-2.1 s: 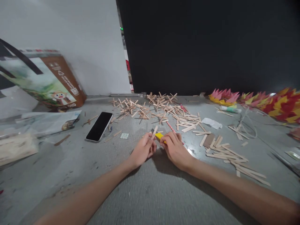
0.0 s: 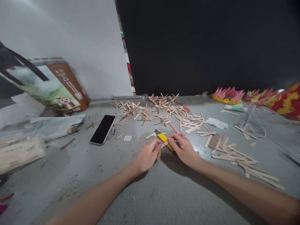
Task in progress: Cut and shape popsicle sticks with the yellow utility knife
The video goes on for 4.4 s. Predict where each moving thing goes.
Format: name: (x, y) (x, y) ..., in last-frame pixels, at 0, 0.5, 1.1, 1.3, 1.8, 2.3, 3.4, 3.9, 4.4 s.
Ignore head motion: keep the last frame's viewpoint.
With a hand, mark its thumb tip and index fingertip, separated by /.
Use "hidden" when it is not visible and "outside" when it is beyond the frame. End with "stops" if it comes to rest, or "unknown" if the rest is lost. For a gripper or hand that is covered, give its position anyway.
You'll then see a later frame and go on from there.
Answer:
wooden popsicle stick: (164, 145) (162, 143) (159, 145) (159, 145) (158, 146) (159, 146) (159, 139) (146, 127) (144, 126)
left hand: (162, 144)/(162, 150) (163, 143)/(162, 150) (160, 140)/(159, 148) (159, 140)/(159, 146) (159, 140)/(157, 139) (160, 140)/(158, 140) (153, 134)/(152, 136) (141, 132)/(143, 132) (146, 133)/(145, 133)
right hand: (168, 139)/(167, 143) (165, 144)/(165, 145) (165, 146)/(163, 146) (165, 147)/(162, 147) (164, 150)/(162, 149) (164, 151)/(162, 152) (171, 136)/(170, 138) (166, 142)/(165, 141) (166, 144)/(164, 138)

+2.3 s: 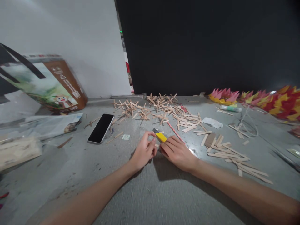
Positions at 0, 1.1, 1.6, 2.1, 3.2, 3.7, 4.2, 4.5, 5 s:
wooden popsicle stick: (157, 145) (157, 137) (144, 126) (143, 125) (139, 128) (141, 130) (145, 131) (149, 131) (144, 132)
left hand: (157, 138)/(156, 139) (151, 133)/(150, 135) (139, 131)/(141, 130) (144, 131)/(144, 132) (146, 133)/(140, 129) (146, 135)/(141, 130) (149, 135)/(147, 128) (152, 138)/(151, 130) (150, 136)/(144, 127)
right hand: (162, 150)/(160, 151) (168, 135)/(168, 137) (164, 141)/(163, 140) (164, 142)/(162, 137) (155, 134)/(155, 135) (154, 136)/(152, 135) (153, 136)/(150, 137) (153, 136)/(150, 137) (154, 139)/(148, 139)

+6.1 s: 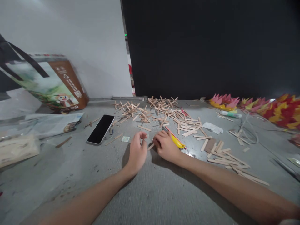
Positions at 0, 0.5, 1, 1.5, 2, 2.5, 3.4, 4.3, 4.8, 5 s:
pink pencil: (173, 135) (168, 130) (170, 130) (175, 115) (192, 161) (186, 145) (183, 147) stops
wooden popsicle stick: (151, 146) (156, 148) (160, 151) stops
left hand: (143, 141)/(145, 136) (147, 146)/(151, 142) (157, 152)/(162, 142) (157, 155)/(165, 147) (162, 166)/(163, 148) (164, 163)/(164, 145) stops
right hand: (154, 140)/(155, 145) (171, 130)/(173, 133) (171, 133)/(169, 130) (180, 117)/(172, 115) (173, 162)/(165, 157) (170, 153)/(169, 159) stops

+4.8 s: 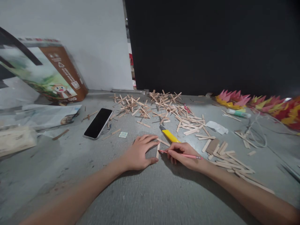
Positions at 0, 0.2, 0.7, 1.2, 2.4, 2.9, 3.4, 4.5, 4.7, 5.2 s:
pink pencil: (181, 155) (181, 155) (182, 155) (181, 156) (181, 157) (181, 157) (185, 156) (188, 161) stops
wooden popsicle stick: (158, 151) (158, 151) (158, 151) (158, 151) (158, 152) (158, 152) (159, 157) (161, 155) stops
wooden popsicle stick: (164, 142) (164, 142) (164, 142) (164, 142) (164, 142) (164, 142) (160, 143) (160, 147) stops
right hand: (167, 151)/(169, 157) (167, 152)/(169, 158) (167, 153)/(169, 159) (167, 153)/(169, 158) (167, 153)/(170, 159) (167, 153)/(170, 159) (171, 149)/(163, 148) (169, 159)/(171, 161) stops

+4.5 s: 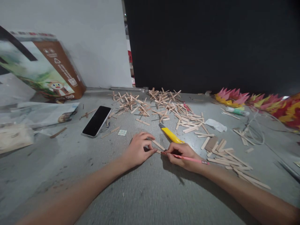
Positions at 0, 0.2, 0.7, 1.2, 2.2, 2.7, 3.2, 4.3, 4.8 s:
pink pencil: (187, 158) (187, 158) (186, 158) (186, 159) hidden hidden hidden (178, 159) (178, 160)
wooden popsicle stick: (160, 153) (160, 152) (160, 152) (160, 152) (164, 155) (159, 164) (154, 164) stops
left hand: (157, 149)/(150, 153) (157, 150)/(150, 153) (157, 150)/(150, 153) (158, 150)/(150, 153) (156, 151)/(151, 151) (155, 150)/(154, 151) (155, 148)/(151, 147) (156, 148)/(151, 151) (156, 148)/(151, 151)

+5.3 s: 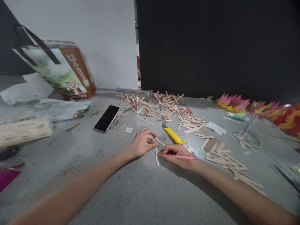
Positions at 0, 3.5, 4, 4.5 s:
pink pencil: (179, 156) (182, 178) stops

